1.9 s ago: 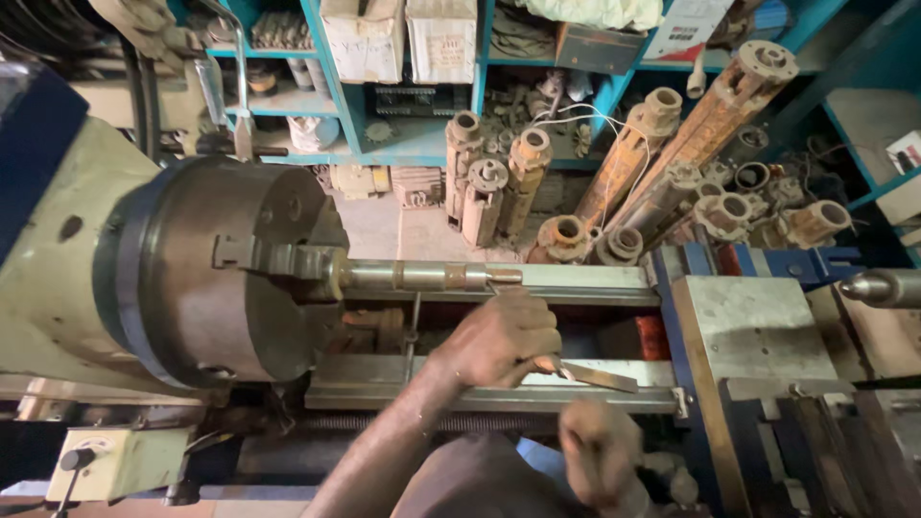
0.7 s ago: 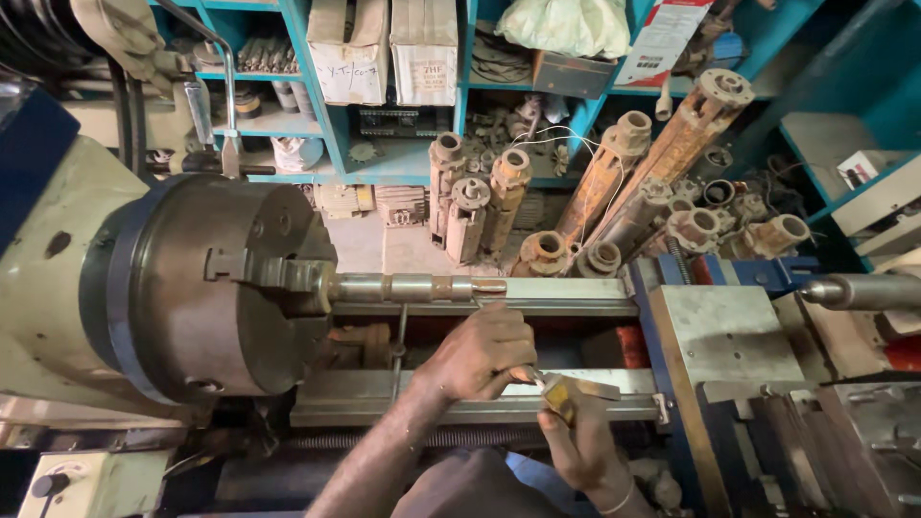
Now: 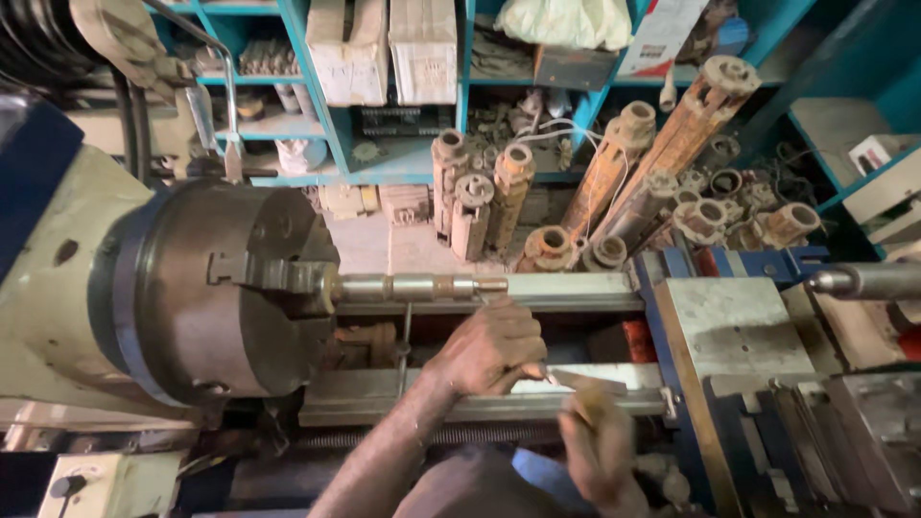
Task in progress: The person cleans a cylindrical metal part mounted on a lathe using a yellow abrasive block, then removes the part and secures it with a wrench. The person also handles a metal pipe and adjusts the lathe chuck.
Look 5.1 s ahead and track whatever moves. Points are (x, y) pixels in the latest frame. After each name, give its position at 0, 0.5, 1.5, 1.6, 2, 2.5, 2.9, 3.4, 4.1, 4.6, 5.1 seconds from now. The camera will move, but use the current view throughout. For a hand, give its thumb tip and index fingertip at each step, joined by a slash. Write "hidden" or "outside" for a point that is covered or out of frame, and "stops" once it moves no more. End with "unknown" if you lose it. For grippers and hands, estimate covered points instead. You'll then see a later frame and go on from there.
yellow-handled tool: (590, 404) (680, 483) (683, 482) (561, 389) (571, 385) (590, 388) (505, 406) (439, 447) (313, 504) (315, 458) (327, 469)
thin metal rod: (547, 377) (561, 376) (553, 373) (548, 368) (554, 373) (469, 357) (453, 397) (405, 470) hidden hidden hidden
left hand: (546, 381)/(528, 360) (551, 378)/(535, 359) (545, 374)/(530, 355) (544, 372)/(533, 354) (552, 378)/(536, 359) (463, 359)/(475, 369) (439, 382)/(435, 375) (349, 463)/(362, 445) (280, 472)/(264, 474) (288, 459)/(267, 448) outside
right hand: (569, 414)/(569, 409) (650, 491)/(641, 447) (611, 439)/(603, 423) (557, 428)/(560, 414) (568, 413)/(557, 399) (564, 403)/(568, 401) (526, 409)/(519, 392) (442, 467)/(442, 441) (444, 502)/(445, 489) (421, 467)/(425, 455) (384, 473)/(400, 464)

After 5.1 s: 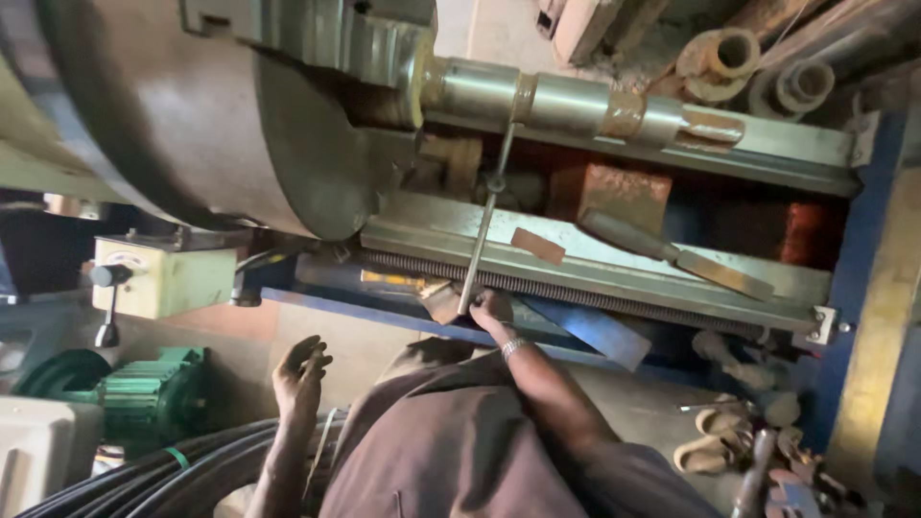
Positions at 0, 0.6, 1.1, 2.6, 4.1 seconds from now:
short dark flat blade: hidden (590, 349) (708, 361) (729, 133) (703, 136)
round lathe chuck: (216, 101) (216, 101) (267, 80) (243, 59) (250, 68)
stepped steel shaft: (578, 108) (578, 108) (580, 120) (656, 133) hidden
left hand: (319, 342)/(319, 326) (389, 199)/(246, 164) (349, 179)/(186, 93) (406, 15)/outside (722, 116)/(751, 110)
right hand: (455, 296)/(472, 290) (609, 351)/(617, 346) (744, 340)/(755, 318) (767, 148)/(757, 117) (767, 173)/(752, 141)

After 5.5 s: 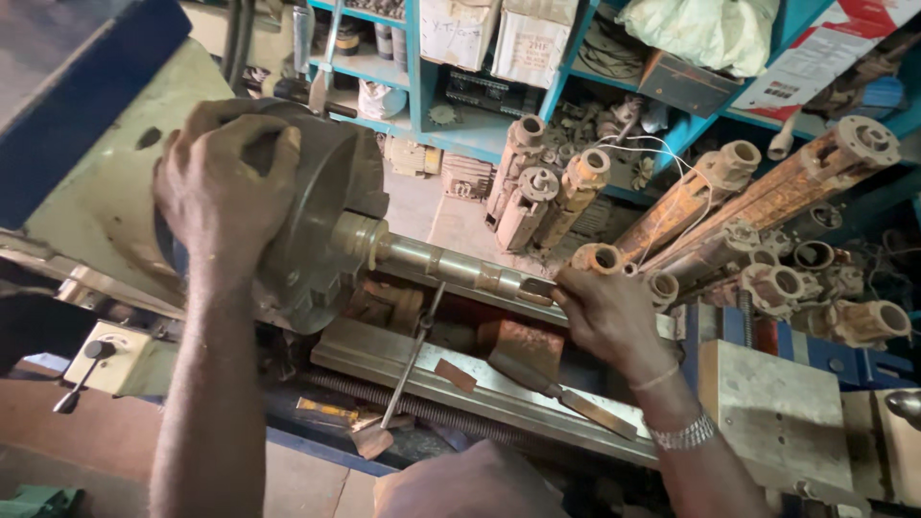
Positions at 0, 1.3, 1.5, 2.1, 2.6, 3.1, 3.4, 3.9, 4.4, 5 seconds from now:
short dark flat blade: (538, 288) (553, 297) (544, 285) (561, 290) (539, 282) (547, 286) (545, 278) (555, 292) (543, 290) (548, 284)
left hand: (290, 147)/(280, 127) (264, 141)/(260, 134) (261, 139)/(258, 130) (258, 136)/(259, 131) (275, 141)/(264, 132) (274, 133)/(259, 126) (280, 125)/(264, 128) (275, 122)/(258, 129) (275, 134)/(264, 133) (267, 133)/(260, 129)

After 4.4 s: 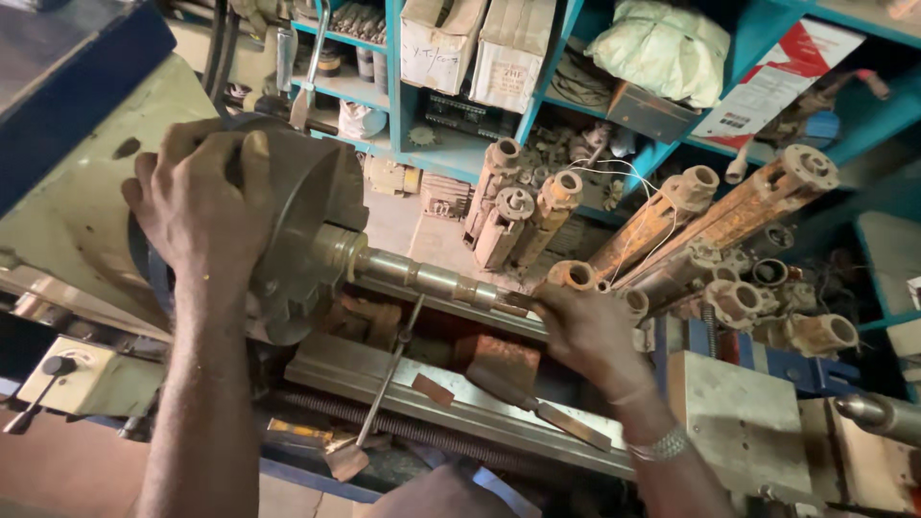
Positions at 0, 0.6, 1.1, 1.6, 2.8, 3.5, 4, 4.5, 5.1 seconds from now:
right hand: (540, 305)/(539, 295) (542, 299)/(546, 296) (538, 305)/(547, 303) (538, 303)/(540, 294) (537, 307)/(544, 304) (535, 304)/(548, 307) (537, 307)/(547, 308) (553, 321)/(540, 299) (550, 306)/(547, 299)

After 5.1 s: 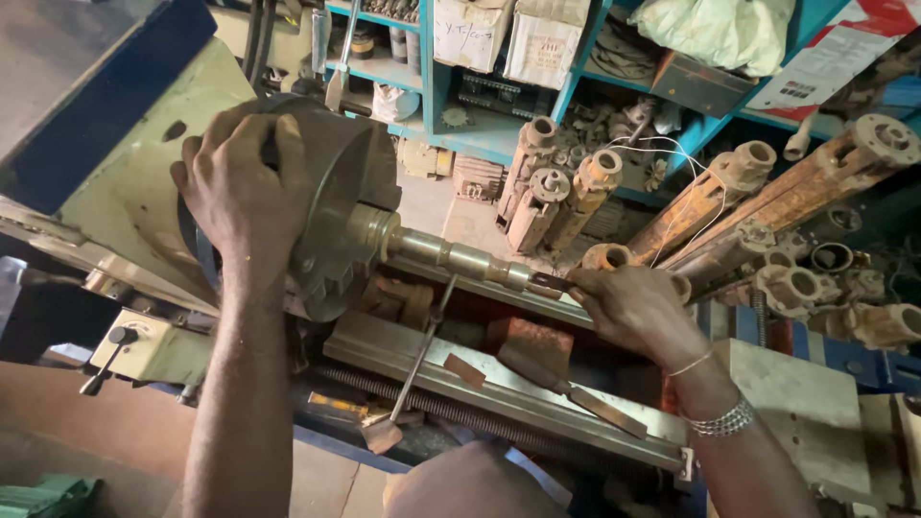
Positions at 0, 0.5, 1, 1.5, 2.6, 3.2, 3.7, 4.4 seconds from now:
short dark flat blade: (551, 282) (562, 284) (553, 278) (573, 291) (562, 281) (575, 290) (551, 281) (567, 287)
left hand: (285, 129)/(277, 120) (284, 115)/(271, 121) (285, 127)/(279, 129) (286, 129)/(274, 131) (282, 127)/(273, 124) (270, 143)/(266, 128) (263, 153)/(265, 144) (276, 148)/(272, 140)
right hand: (583, 287)/(580, 280) (583, 290)/(583, 285) (587, 289)/(598, 291) (591, 294)/(595, 292) (584, 293)/(589, 292) (597, 295)/(603, 297) (591, 302)/(596, 299) (583, 299)/(588, 292)

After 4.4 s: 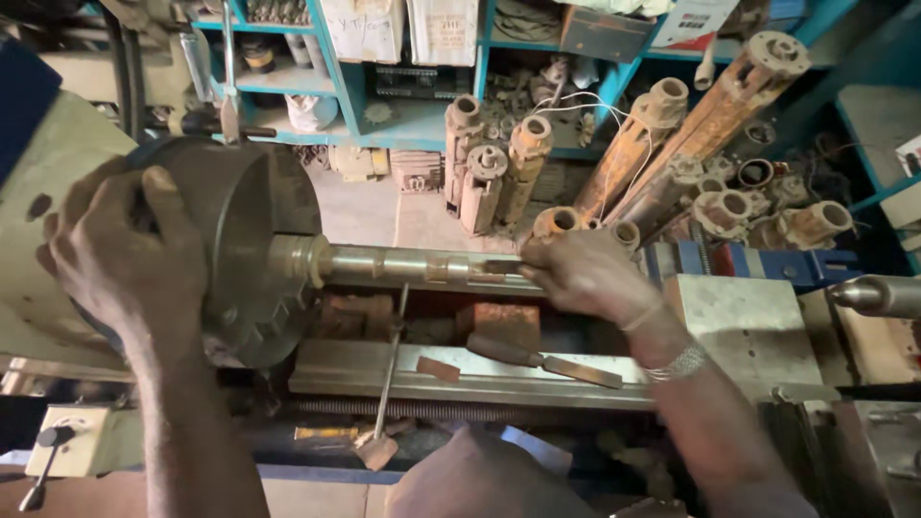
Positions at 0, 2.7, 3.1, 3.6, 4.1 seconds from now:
short dark flat blade: (502, 268) (553, 342) (416, 462) hidden hidden
flat file with dark handle: (541, 361) (541, 361) (541, 361) (544, 370) (570, 388)
round lathe chuck: (209, 252) (230, 245) (205, 254) (185, 257) (226, 253)
left hand: (152, 199)/(148, 191) (172, 246)/(171, 235) (161, 235)/(166, 220) (161, 233)/(168, 219) (193, 280)/(189, 254)
right hand: (520, 275)/(524, 268) (557, 347)/(563, 346) (433, 454)/(432, 453) (494, 372)/(513, 348) (556, 412)/(548, 401)

